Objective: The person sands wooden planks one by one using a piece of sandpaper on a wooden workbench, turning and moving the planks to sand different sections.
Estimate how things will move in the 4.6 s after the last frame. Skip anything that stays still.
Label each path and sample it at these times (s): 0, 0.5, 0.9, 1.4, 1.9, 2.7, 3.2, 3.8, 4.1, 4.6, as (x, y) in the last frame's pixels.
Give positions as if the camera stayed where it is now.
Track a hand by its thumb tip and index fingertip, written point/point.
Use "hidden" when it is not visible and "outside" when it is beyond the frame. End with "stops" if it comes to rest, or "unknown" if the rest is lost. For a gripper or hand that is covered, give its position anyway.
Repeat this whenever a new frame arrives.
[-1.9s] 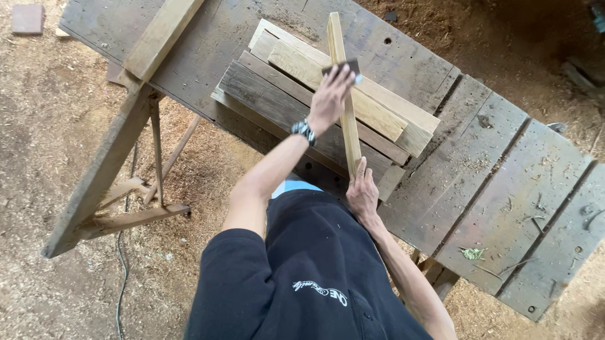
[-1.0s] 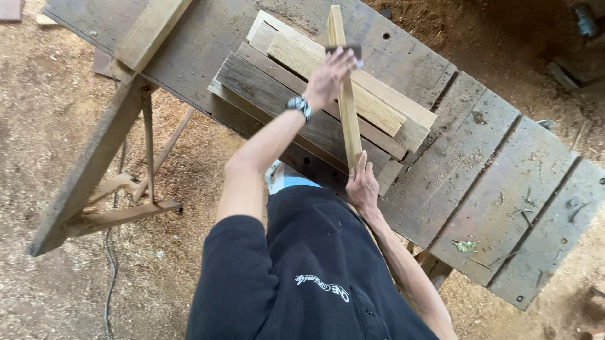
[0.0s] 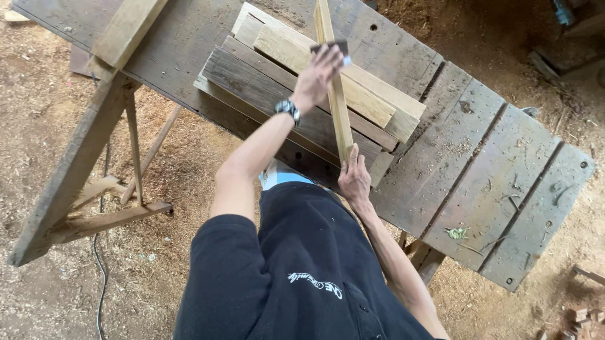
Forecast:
dark brown sandpaper piece: (331, 53) (349, 117) (336, 55) (341, 123) (334, 49) (333, 56) (345, 137) (358, 113) (348, 133) (356, 94)
pale wooden plank: (337, 87) (338, 88) (341, 92) (337, 92) (341, 92) (335, 94) (336, 101) (350, 102) stops
left hand: (334, 74)/(347, 61) (352, 133)/(359, 117) (343, 73)/(349, 59) (345, 140)/(351, 123) (345, 66)/(347, 52) (339, 73)/(344, 56) (346, 153)/(352, 135) (356, 130)/(362, 112) (339, 146)/(350, 128) (356, 113)/(358, 94)

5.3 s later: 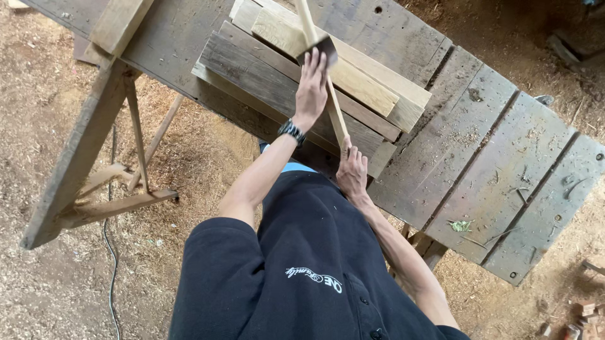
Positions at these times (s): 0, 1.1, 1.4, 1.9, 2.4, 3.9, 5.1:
dark brown sandpaper piece: (318, 54) (307, 103) (319, 130) (320, 116) (303, 66) (304, 70) (335, 113)
pale wooden plank: (325, 80) (305, 99) (304, 102) (318, 106) (331, 115) (319, 107) (318, 102)
left hand: (326, 74)/(322, 54) (308, 117)/(310, 99) (311, 148)/(322, 130) (295, 116)/(305, 111) (287, 113)/(290, 96) (291, 94)/(279, 79) (289, 92)/(278, 76)
right hand: (348, 158)/(350, 136) (333, 156)/(340, 137) (314, 151)/(323, 124) (314, 132)/(315, 113) (300, 85)/(293, 66) (308, 90)/(295, 73) (340, 133)/(327, 115)

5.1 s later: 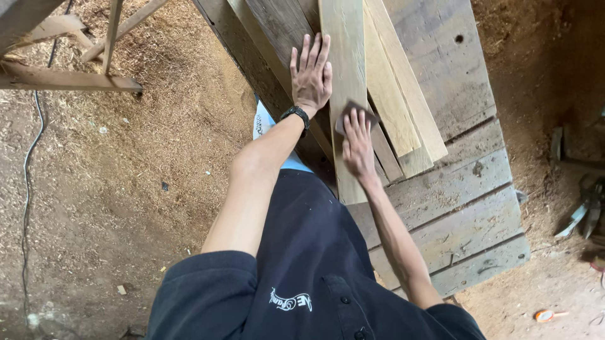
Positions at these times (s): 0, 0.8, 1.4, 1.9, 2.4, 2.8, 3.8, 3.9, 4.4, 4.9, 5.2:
dark brown sandpaper piece: (357, 119) (359, 91) (359, 80) outside (364, 148) (363, 75) (373, 132) (371, 112) outside (376, 130) (377, 129)
left hand: (326, 63)/(325, 37) (326, 63)/(325, 36) (325, 66)/(323, 39) (326, 62)/(324, 35) (327, 65)/(325, 39) (329, 65)/(327, 38) (332, 64)/(331, 36) (332, 63)/(330, 35) (332, 54)/(329, 25) stops
right hand: (350, 140)/(348, 116) (349, 114)/(350, 87) (351, 104)/(351, 75) (348, 25)/outside (355, 164)/(353, 141) (356, 99)/(355, 69) (367, 151)/(364, 128) (367, 133)/(364, 108) outside (371, 146)/(367, 126) (371, 147)/(368, 126)

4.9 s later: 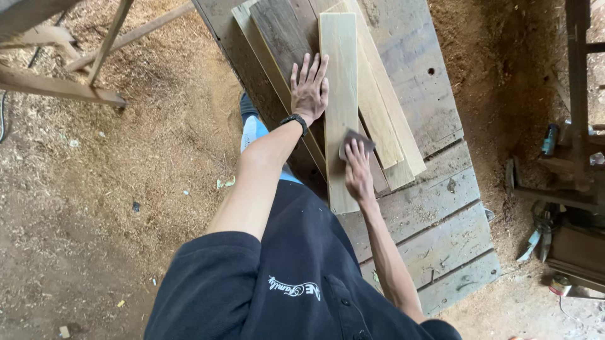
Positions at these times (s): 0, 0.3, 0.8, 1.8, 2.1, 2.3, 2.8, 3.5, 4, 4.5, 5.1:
dark brown sandpaper piece: (356, 147) (358, 146) outside (362, 95) outside (364, 0) (366, 140) outside (363, 104) (360, 54) (352, 7)
pale wooden plank: (341, 113) (341, 111) (340, 106) (355, 118) (356, 117) (357, 119) (359, 122) (354, 119) (355, 127) stops
left hand: (324, 80)/(324, 55) (322, 80)/(323, 54) (324, 73)/(324, 47) (337, 79)/(337, 53) (339, 78)/(338, 52) (338, 76)/(337, 51) (341, 77)/(337, 50) (334, 75)/(329, 48) (338, 79)/(334, 52) (337, 79)/(333, 51) (337, 74)/(332, 47)
right hand: (351, 161)/(349, 143) (351, 163)/(349, 143) (345, 23)/(342, 0) (355, 115)/(353, 95) (356, 23)/(355, 2) (356, 23)/(354, 3) (359, 155)/(359, 137) (346, 8)/outside (357, 123)/(354, 103) (354, 75)/(350, 53) (347, 28)/(341, 8)

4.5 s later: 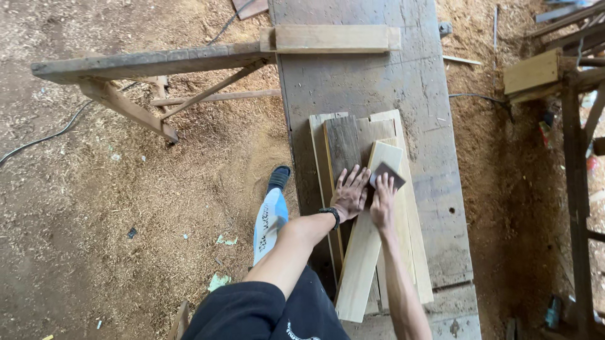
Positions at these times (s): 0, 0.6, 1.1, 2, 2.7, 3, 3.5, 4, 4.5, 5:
dark brown sandpaper piece: (387, 178) (389, 146) (378, 212) (390, 153) (391, 164) (393, 129) (381, 209) (391, 166) (392, 135) (378, 220)
pale wooden plank: (368, 231) (370, 234) (371, 228) (369, 225) (368, 226) (371, 225) (372, 225) (374, 218) (374, 227) (373, 224)
left hand: (365, 190)/(368, 169) (366, 186)/(369, 166) (366, 183)/(370, 163) (366, 178)/(369, 158) (366, 180)/(370, 159) (366, 180)/(368, 160) (370, 178)/(374, 157) stops
right hand: (377, 192)/(379, 175) (382, 158)/(381, 144) (369, 225)/(371, 209) (381, 165)/(382, 150) (381, 175)/(385, 161) (384, 135)/(386, 124) (372, 223)/(375, 205) (379, 177)/(384, 162) (384, 144)/(384, 131) (369, 231)/(371, 215)

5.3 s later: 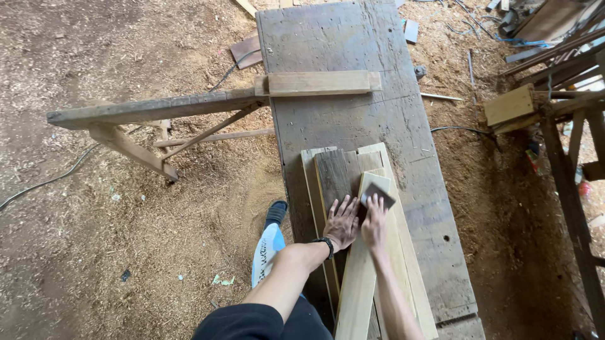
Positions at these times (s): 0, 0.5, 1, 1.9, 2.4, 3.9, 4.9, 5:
dark brown sandpaper piece: (378, 198) (377, 176) (369, 247) (369, 226) (367, 238) (380, 185) (370, 233) (379, 211)
right hand: (371, 215)/(370, 196) (374, 192)/(370, 174) (361, 262)/(362, 244) (361, 240)/(364, 221) (357, 255)/(360, 234) (372, 204)/(373, 184) (362, 251)/(363, 230) (371, 225)/(372, 208)

